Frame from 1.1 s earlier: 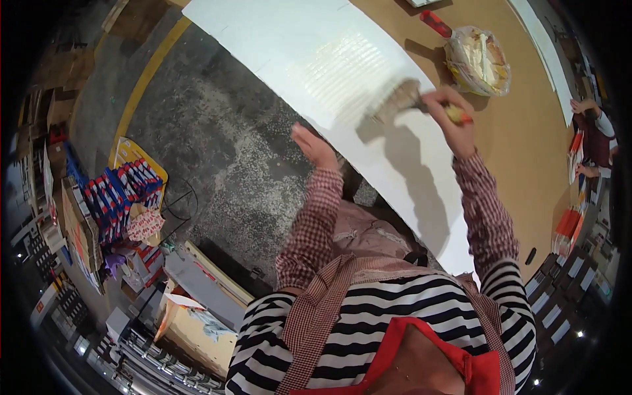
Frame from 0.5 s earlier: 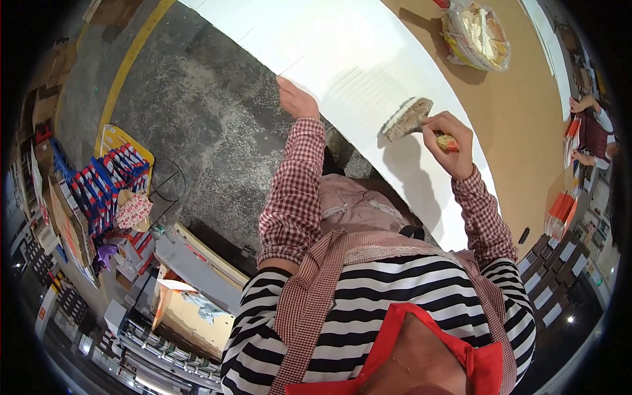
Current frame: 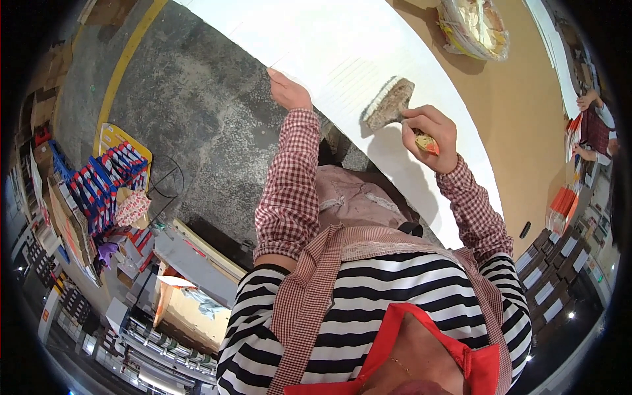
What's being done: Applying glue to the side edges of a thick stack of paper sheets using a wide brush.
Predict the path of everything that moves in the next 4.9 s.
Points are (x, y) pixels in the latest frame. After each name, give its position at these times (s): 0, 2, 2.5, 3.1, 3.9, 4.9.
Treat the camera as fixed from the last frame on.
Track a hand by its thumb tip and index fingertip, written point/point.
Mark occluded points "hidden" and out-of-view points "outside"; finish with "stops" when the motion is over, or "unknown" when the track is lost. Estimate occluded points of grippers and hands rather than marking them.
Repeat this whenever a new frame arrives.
wide glue brush: (399, 112) (353, 40) (359, 29) (485, 180) (487, 231) (532, 205)
plastic-lined glue pot with red handle: (474, 27) (474, 27) (474, 27) (466, 23) (500, 114) (516, 182)
left hand: (269, 69)/(286, 73) (235, 41)/(254, 48) (226, 43)/(238, 42) outside (469, 94)/(467, 77) (494, 155)/(512, 148)
right hand: (405, 127)/(408, 124) (364, 41)/(366, 38) (369, 34)/(373, 30) (501, 205)/(495, 202) (493, 253)/(492, 245) (541, 210)/(538, 205)

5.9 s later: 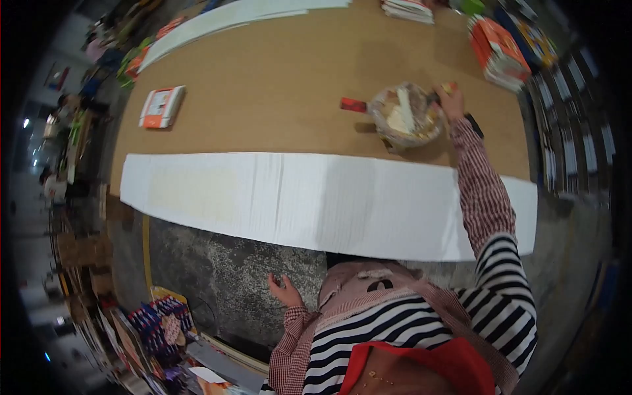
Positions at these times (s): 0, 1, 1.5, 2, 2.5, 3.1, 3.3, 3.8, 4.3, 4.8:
wide glue brush: (432, 101) (449, 93) (299, 174) (300, 194) (270, 185) (399, 210) (316, 188) (309, 202) (232, 179) (376, 199)
left hand: (285, 276)/(272, 273) (237, 241)/(234, 246) (229, 229)/(221, 231) stops
right hand: (436, 85)/(440, 90) (471, 85)/(464, 86) (311, 160)/(311, 160) (304, 192)/(310, 190) (275, 185)/(281, 180) (398, 199)/(403, 199) (319, 184)/(324, 182) (314, 200)/(318, 197) (237, 175)/(242, 172) (374, 185)/(380, 187)

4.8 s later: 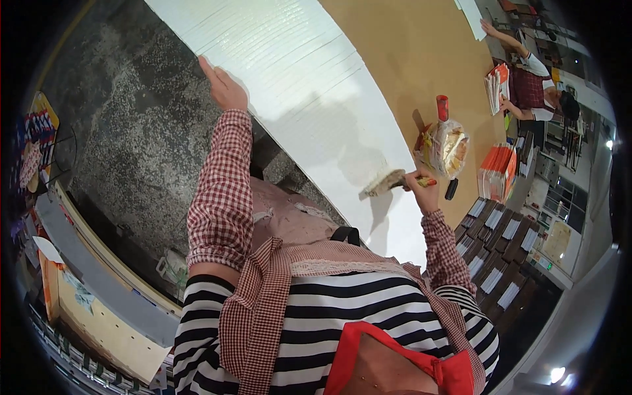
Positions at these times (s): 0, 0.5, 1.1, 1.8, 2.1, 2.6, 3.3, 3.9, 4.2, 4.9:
wide glue brush: (395, 181) (351, 78) (374, 111) (342, 46) (349, 61) (337, 32) (333, 65) (290, 29) (301, 56) (288, 65)
left hand: (217, 68)/(199, 59) (219, 69)/(200, 60) (221, 72)/(203, 63) (224, 73)/(205, 65) (223, 75)/(204, 67) (225, 76)/(208, 70) (225, 72)/(206, 63) stops
right hand: (406, 171)/(408, 177) (367, 76)/(367, 80) (381, 95)/(383, 102) (359, 42)/(359, 48) (360, 45)/(361, 51) (354, 29)/(355, 35) (336, 55)/(344, 58) (305, 36)/(312, 37) (309, 51)/(316, 53) (295, 66)/(299, 65)

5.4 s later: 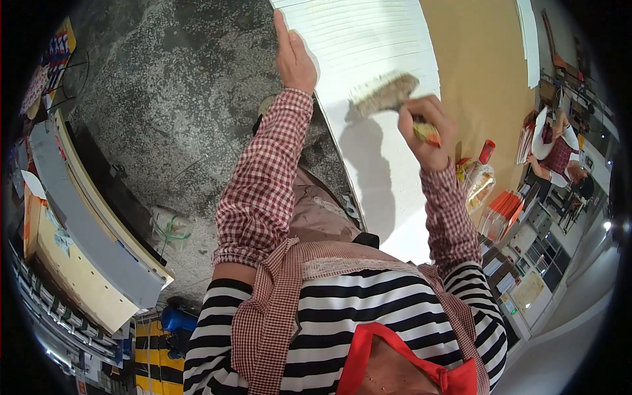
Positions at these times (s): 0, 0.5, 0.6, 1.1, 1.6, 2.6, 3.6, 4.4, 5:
wide glue brush: (396, 101) (398, 123) (401, 125) (406, 129) (405, 97) (434, 184) (434, 177) (433, 163) (435, 193)
left hand: (293, 34)/(276, 16) (325, 103)/(306, 79) (325, 103)/(306, 78) (322, 101)/(304, 77) (320, 100)/(303, 76) (322, 124)/(295, 104) (328, 130)/(309, 106) stops
right hand: (404, 106)/(407, 106) (404, 127)/(408, 126) (407, 129)/(412, 129) (411, 137)/(415, 136) (413, 106)/(419, 108) (447, 196)/(448, 193) (442, 173)/(442, 174) (444, 166)/(442, 166) (449, 188)/(446, 189)

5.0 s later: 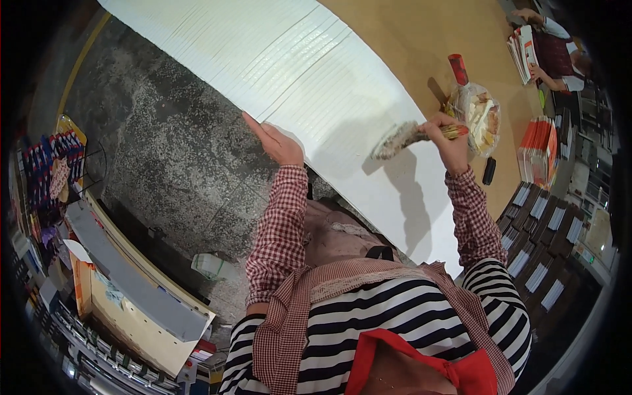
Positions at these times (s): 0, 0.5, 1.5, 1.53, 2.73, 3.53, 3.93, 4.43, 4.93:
wide glue brush: (412, 136) (342, 40) (323, 48) (337, 65) (372, 157) (397, 185) (395, 175) (404, 154) (467, 153)
left hand: (264, 124)/(243, 114) (268, 124)/(250, 112) (273, 124)/(255, 112) (273, 123)/(255, 111) (305, 149)/(284, 134) (330, 174)/(308, 160) (328, 171)/(306, 158) stops
right hand: (424, 123)/(423, 127) (354, 37)/(359, 44) (326, 45)/(336, 47) (341, 61)/(351, 62) (380, 158)/(382, 157) (407, 186)/(408, 186) (404, 179)/(409, 179) (411, 156)/(417, 158) (491, 164)/(480, 154)

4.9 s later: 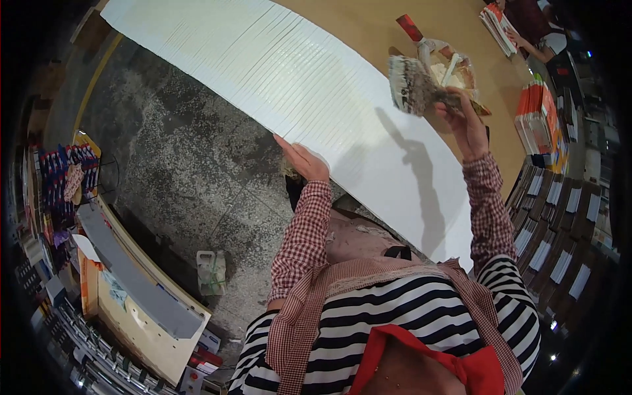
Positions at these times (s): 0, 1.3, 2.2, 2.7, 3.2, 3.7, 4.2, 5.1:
wide glue brush: (429, 93) (377, 92) (387, 101) (440, 92) (401, 121) (410, 143) (488, 102) (376, 54)
left hand: (293, 143)/(274, 135) (294, 145)/(273, 137) (292, 144)/(271, 136) (292, 145)/(270, 136) (292, 145)/(271, 136) (290, 144)/(269, 137) (309, 155)/(288, 147) (259, 144)/(242, 140)
right hand: (458, 98)/(445, 92) (391, 92)/(395, 99) (399, 98)/(401, 103) (461, 94)/(452, 88) (404, 113)/(405, 118) (417, 131)/(420, 137) (508, 106)/(505, 102) (411, 45)/(405, 44)

